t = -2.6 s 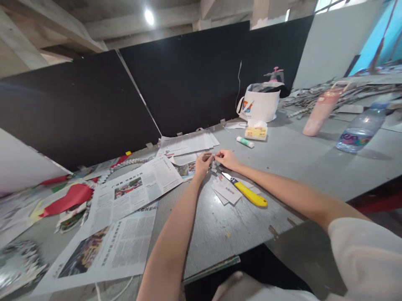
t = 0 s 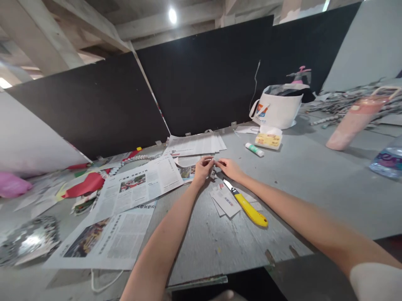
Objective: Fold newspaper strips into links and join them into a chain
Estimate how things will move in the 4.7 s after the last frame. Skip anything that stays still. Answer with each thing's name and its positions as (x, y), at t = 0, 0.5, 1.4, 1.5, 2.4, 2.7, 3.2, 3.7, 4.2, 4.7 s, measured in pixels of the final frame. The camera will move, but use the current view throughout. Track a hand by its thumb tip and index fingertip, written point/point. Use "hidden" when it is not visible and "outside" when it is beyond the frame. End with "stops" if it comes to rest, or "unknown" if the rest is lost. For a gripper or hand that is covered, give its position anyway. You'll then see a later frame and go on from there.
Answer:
right hand: (214, 162)/(218, 169) (213, 164)/(216, 169) (214, 163)/(217, 169) (214, 163)/(217, 169) (214, 163)/(217, 168) (215, 162)/(218, 167) (215, 162)/(215, 167) (215, 163)/(213, 165) (217, 162)/(216, 161) (215, 162)/(216, 159)

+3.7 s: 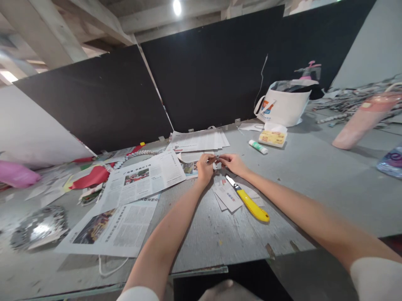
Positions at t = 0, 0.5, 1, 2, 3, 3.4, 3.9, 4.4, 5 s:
short folded newspaper chain: (217, 164) (218, 162) (217, 162) (217, 167) (219, 167) (218, 169) (212, 167) (162, 162) (162, 162)
left hand: (215, 158)/(215, 158) (218, 157)/(217, 156) (219, 156)/(216, 157) (220, 158)/(217, 160) (221, 160)/(219, 160) (221, 160)/(218, 160) (214, 154)/(212, 154) (209, 154)/(211, 157) (227, 172)/(227, 172)
right hand: (218, 159)/(216, 161) (220, 158)/(218, 158) (218, 157)/(219, 155) (219, 157)/(220, 158) (220, 158)/(224, 162) (218, 158)/(222, 162) (224, 155)/(223, 160) (222, 156)/(222, 162) (226, 152)/(226, 157)

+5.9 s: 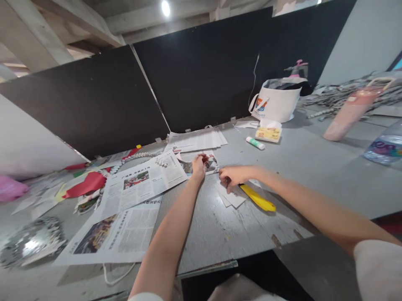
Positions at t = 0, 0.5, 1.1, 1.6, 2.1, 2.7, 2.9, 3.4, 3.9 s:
newspaper piece with small headline: (232, 195) (230, 194) (222, 153) (218, 152) (220, 156) (220, 153) (220, 153) (226, 148) (224, 183)
left hand: (206, 155)/(206, 156) (206, 155)/(205, 156) (206, 150)/(211, 154) (212, 152)/(211, 157) (215, 153)/(209, 162) (218, 155)/(214, 159) (217, 155)/(212, 161) (212, 151)/(207, 162) (216, 157)/(212, 157)
right hand: (230, 194)/(228, 187) (225, 191)/(225, 186) (227, 146)/(235, 152) (224, 152)/(228, 156) (224, 149)/(229, 160) (225, 149)/(228, 159) (225, 150)/(227, 158) (231, 144)/(235, 156) (230, 169)/(240, 180)

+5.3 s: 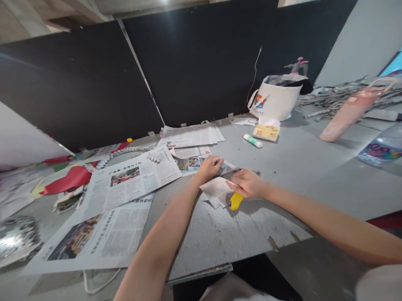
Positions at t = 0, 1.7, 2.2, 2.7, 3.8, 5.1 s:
yellow-handled knife: (237, 199) hidden (240, 184) stops
newspaper piece with small headline: (217, 188) (218, 168) (216, 173) (225, 163) stops
newspaper piece with green border: (226, 188) (226, 188) (226, 188) (225, 230) (230, 206) (200, 186)
pile of cut newspaper pieces: (219, 199) (251, 198) stops
right hand: (229, 186)/(236, 190) (231, 168)/(234, 175) (227, 170)/(231, 176) (235, 162)/(239, 170) stops

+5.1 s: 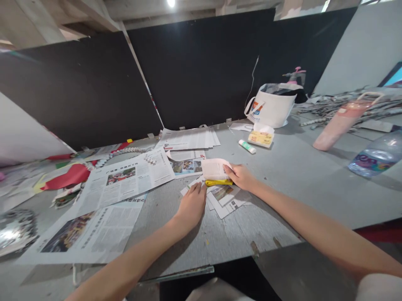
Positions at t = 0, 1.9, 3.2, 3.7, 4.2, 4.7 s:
newspaper piece with small headline: (216, 169) (233, 149) (231, 148) (225, 160) (234, 153) (235, 153)
newspaper piece with green border: (193, 189) (217, 161) (208, 160) stops
pile of cut newspaper pieces: (226, 199) (226, 199) (226, 194) (227, 199) (235, 199) (241, 196)
left hand: (203, 195)/(206, 185) (226, 157)/(229, 155) (224, 182)/(228, 173) (227, 194)/(229, 173) (235, 191)/(229, 180) (246, 207)/(238, 184)
right hand: (224, 166)/(229, 176) (242, 147)/(241, 160) (234, 148)/(240, 146) (225, 160)/(224, 158) (234, 150)/(234, 151) (236, 149)/(235, 150)

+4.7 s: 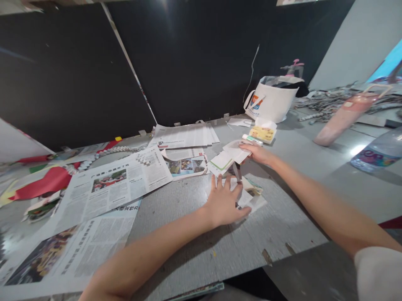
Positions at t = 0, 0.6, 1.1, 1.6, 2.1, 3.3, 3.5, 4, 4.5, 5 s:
newspaper piece with small headline: (237, 151) (235, 158) (237, 158) (233, 167) (238, 166) (236, 169) (231, 156) (216, 162) (199, 153) (200, 162)
pile of cut newspaper pieces: (247, 199) (242, 200) (236, 200) stops
left hand: (252, 210)/(241, 184) (231, 183)/(234, 174) (222, 178)/(227, 175) (216, 177)/(224, 171) (221, 182)/(228, 178) (224, 178)/(226, 176) (210, 162)/(212, 164) (217, 164)/(214, 160) (193, 153)/(189, 157) (192, 160)/(190, 161)
right hand: (238, 147)/(236, 147) (234, 152)/(232, 155) (234, 152)/(231, 151) (230, 161)/(227, 160) (234, 161)/(230, 159) (232, 162)/(226, 162) (231, 151)/(229, 152) (221, 152)/(221, 154) (203, 147)/(212, 153) (202, 157)/(212, 164)

